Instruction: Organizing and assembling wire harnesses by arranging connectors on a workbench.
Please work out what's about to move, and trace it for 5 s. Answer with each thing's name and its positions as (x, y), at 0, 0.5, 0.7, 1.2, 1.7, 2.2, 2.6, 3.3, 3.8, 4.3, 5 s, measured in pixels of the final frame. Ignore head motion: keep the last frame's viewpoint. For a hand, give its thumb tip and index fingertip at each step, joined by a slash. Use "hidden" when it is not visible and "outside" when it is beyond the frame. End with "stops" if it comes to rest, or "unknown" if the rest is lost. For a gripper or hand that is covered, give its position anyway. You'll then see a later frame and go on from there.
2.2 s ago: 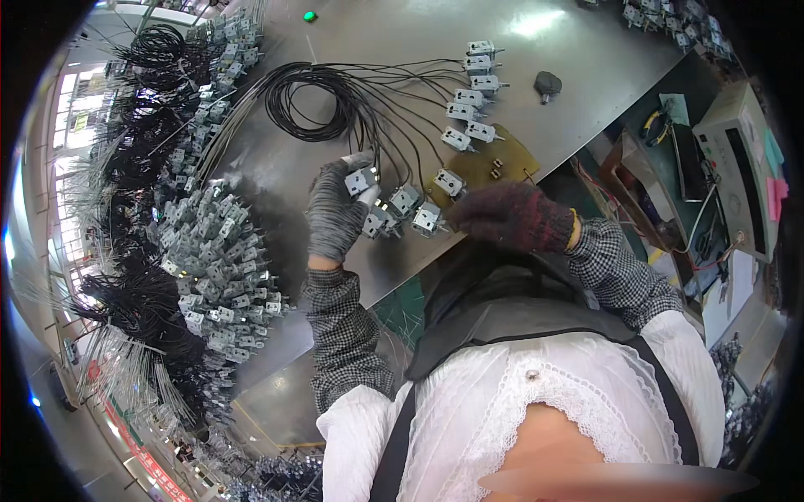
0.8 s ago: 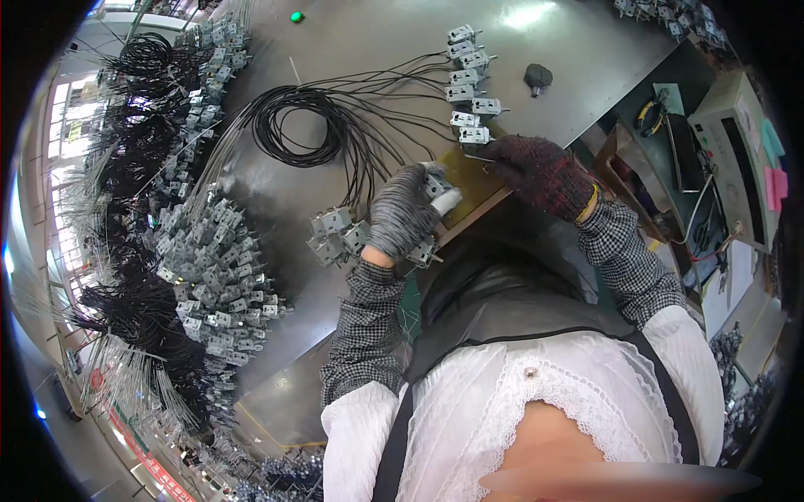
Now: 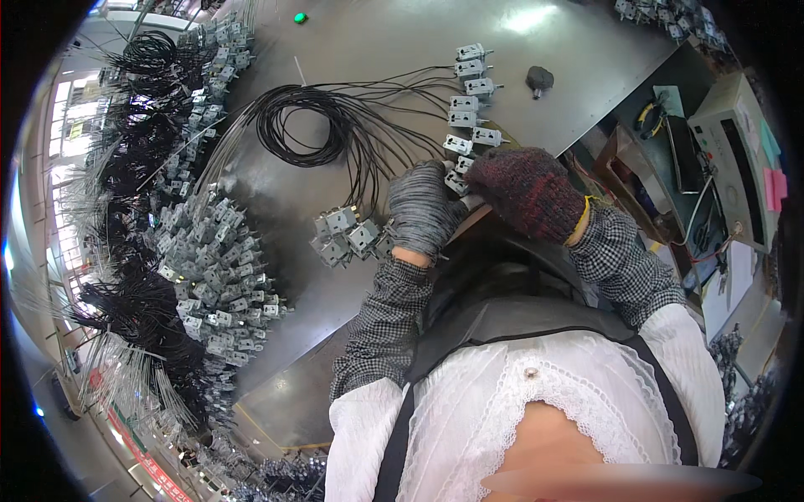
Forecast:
thin metal tool: (466, 193) (459, 214) (455, 222) hidden hidden hidden hidden (459, 191) hidden hidden hidden
silver metal connector: (456, 183) (444, 187) (444, 187) (455, 136) (452, 154) (452, 154) (452, 154) (452, 154) hidden hidden hidden
silver metal connector: hidden hidden (425, 212) (430, 184) (450, 190) (457, 183) (459, 181) (455, 169) (467, 131) (460, 155) (460, 155)
silver metal connector: hidden hidden hidden hidden hidden hidden hidden (405, 217) (435, 187) (458, 182) (462, 180)
left hand: (473, 202)/(448, 169) (471, 206)/(434, 165) (438, 222)/(415, 182) (435, 182)/(425, 164) (478, 206)/(449, 183) (473, 199)/(447, 181) (470, 194)/(446, 175) (419, 241)/(408, 199) (441, 192)/(429, 170) (474, 200)/(448, 175) (472, 199)/(452, 176)
right hand: (488, 190)/(479, 179) (480, 201)/(473, 185) (470, 225)/(460, 212) (484, 170)/(473, 152) (481, 189)/(468, 173) (487, 190)/(473, 177) (484, 189)/(475, 177) (481, 203)/(470, 187) (493, 163)/(481, 147) (482, 193)/(469, 176) (488, 190)/(477, 174)

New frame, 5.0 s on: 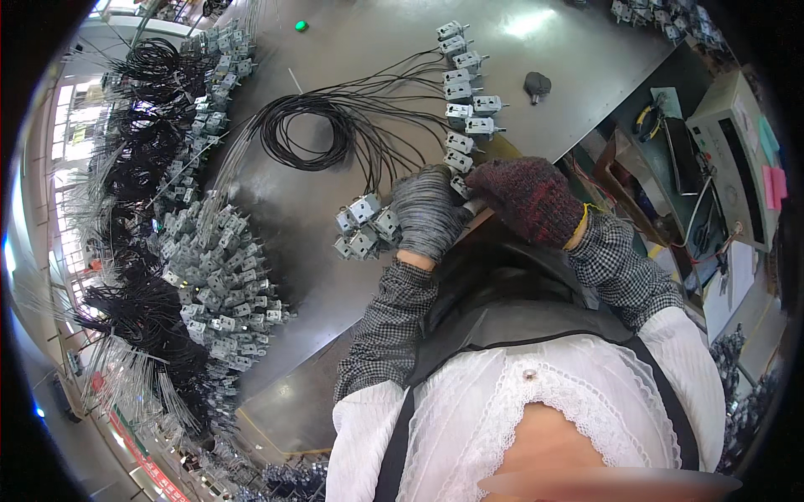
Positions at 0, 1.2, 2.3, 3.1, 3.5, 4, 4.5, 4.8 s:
silver metal connector: (461, 187) (444, 163) (444, 163) (444, 163) hidden hidden hidden hidden
silver metal connector: hidden (445, 200) (454, 187) (450, 184) (479, 134) (468, 172) hidden hidden
silver metal connector: hidden hidden hidden (411, 177) (436, 196) (453, 194) (455, 187) (457, 187)
left hand: (471, 206)/(451, 183) (456, 212)/(439, 183) (475, 214)/(444, 177) (433, 185)/(404, 162) (444, 204)/(439, 183) (468, 207)/(445, 178) stops
right hand: (486, 196)/(475, 180) (480, 191)/(468, 177) (483, 196)/(473, 181) (469, 218)/(460, 204) (491, 167)/(485, 153) (478, 203)/(468, 188) (482, 197)/(473, 184) (484, 196)/(473, 183)

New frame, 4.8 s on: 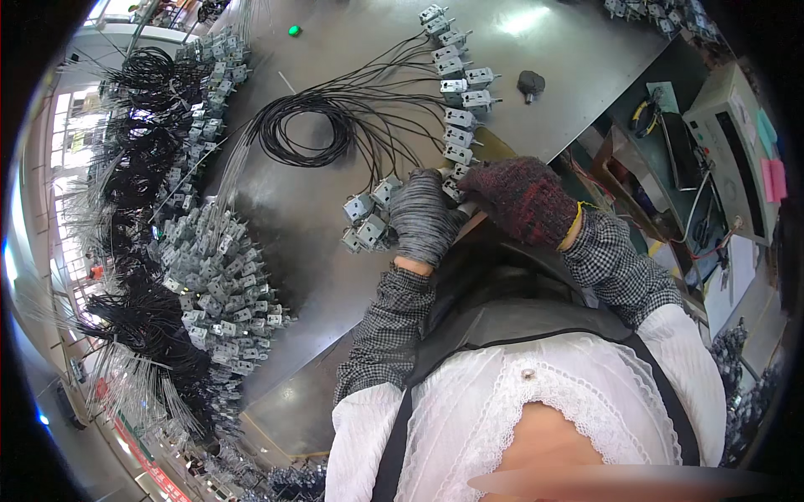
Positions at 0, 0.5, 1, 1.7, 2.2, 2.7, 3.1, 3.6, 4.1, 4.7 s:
thin metal tool: hidden (443, 225) hidden hidden hidden hidden hidden (448, 180) hidden hidden
silver metal connector: (454, 188) (439, 195) (465, 140) (461, 168) stops
silver metal connector: (386, 191) (387, 191) (427, 176) (444, 200) (455, 190) (445, 196) (443, 175) (434, 154) stops
silver metal connector: hidden hidden hidden hidden hidden hidden (432, 218) (432, 199) (451, 192) (456, 190)
left hand: (469, 208)/(444, 179) (393, 201)/(386, 169) (435, 189)/(422, 165) (464, 213)/(440, 184) (472, 209)/(445, 183) (476, 215)/(439, 178) (439, 236)/(422, 198) (440, 212)/(428, 188) (469, 211)/(448, 182) (472, 211)/(449, 185)
right hand: (481, 197)/(469, 184) (462, 227)/(450, 215) (488, 168)/(482, 155) (479, 201)/(471, 185) (482, 199)/(470, 185) (476, 201)/(466, 188) (480, 204)/(464, 192) (471, 189)/(457, 174) (480, 203)/(466, 189) (482, 200)/(471, 186)

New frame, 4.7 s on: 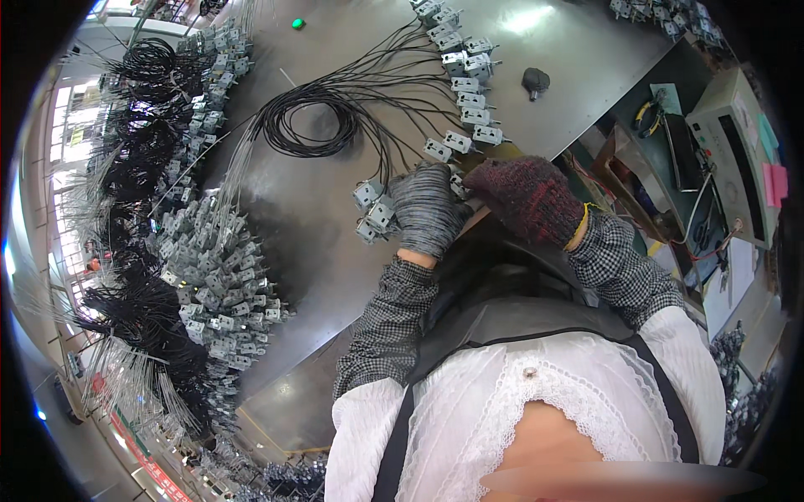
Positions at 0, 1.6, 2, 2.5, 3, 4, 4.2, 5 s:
silver metal connector: (459, 186) (461, 159) (461, 159) (461, 159) (461, 159) (461, 159) (461, 159) hidden
silver metal connector: hidden (454, 189) (460, 187) (455, 186) (455, 187) (440, 194) (454, 165) (464, 154)
silver metal connector: hidden hidden hidden hidden hidden (406, 184) (422, 173) (452, 188)
left hand: (473, 207)/(450, 181) (474, 206)/(448, 181) (472, 203)/(446, 181) (471, 202)/(443, 182) (471, 201)/(443, 177) (418, 212)/(400, 166) (441, 190)/(423, 161) (469, 206)/(450, 181)
right hand: (484, 196)/(473, 181) (486, 199)/(471, 184) (490, 196)/(476, 183) (483, 197)/(472, 182) (484, 199)/(472, 185) (466, 234)/(451, 218) (484, 195)/(474, 178) (479, 198)/(469, 184)

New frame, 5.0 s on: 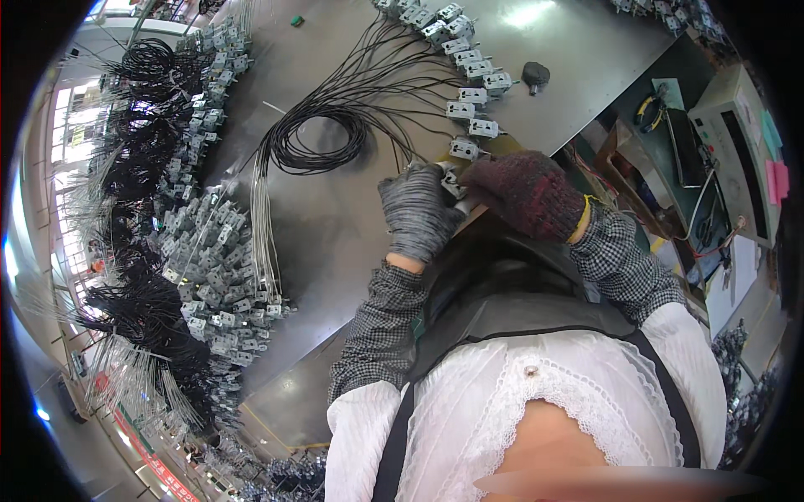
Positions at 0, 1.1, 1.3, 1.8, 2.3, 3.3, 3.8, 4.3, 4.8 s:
coiled black wire harness with metal connectors: (361, 113) (361, 113) (361, 113) (361, 118) (361, 131) stops
silver metal connector: (452, 183) (449, 166) (449, 164) (455, 152) (465, 161) (465, 161) (465, 161) (465, 161) hidden
silver metal connector: hidden (421, 172) (419, 173) (429, 182) (446, 191) (455, 179) stops
left hand: (470, 201)/(450, 175) (460, 196)/(429, 156) (437, 191)/(414, 153) (430, 185)/(424, 161) (466, 202)/(444, 175) (476, 194)/(448, 170) (479, 198)/(450, 171) stops
right hand: (480, 193)/(470, 178) (482, 187)/(473, 172) (471, 209)/(457, 196) (486, 177)/(473, 164) (483, 192)/(474, 177) (490, 189)/(478, 177) (484, 191)/(475, 178) (487, 193)/(474, 179) (481, 194)/(467, 176)

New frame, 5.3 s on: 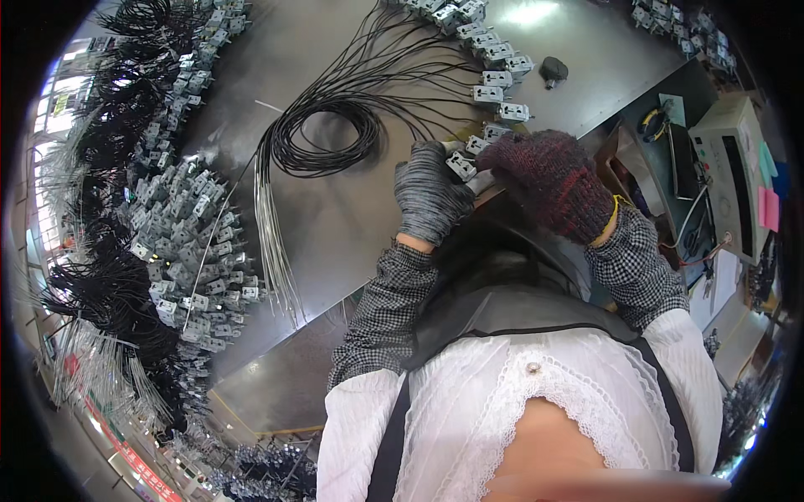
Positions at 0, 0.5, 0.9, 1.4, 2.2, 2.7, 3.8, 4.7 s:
right hand: (502, 175)/(492, 160) (496, 180)/(483, 167) (492, 171)/(481, 160) (500, 174)/(475, 148) (497, 177)/(480, 158) stops

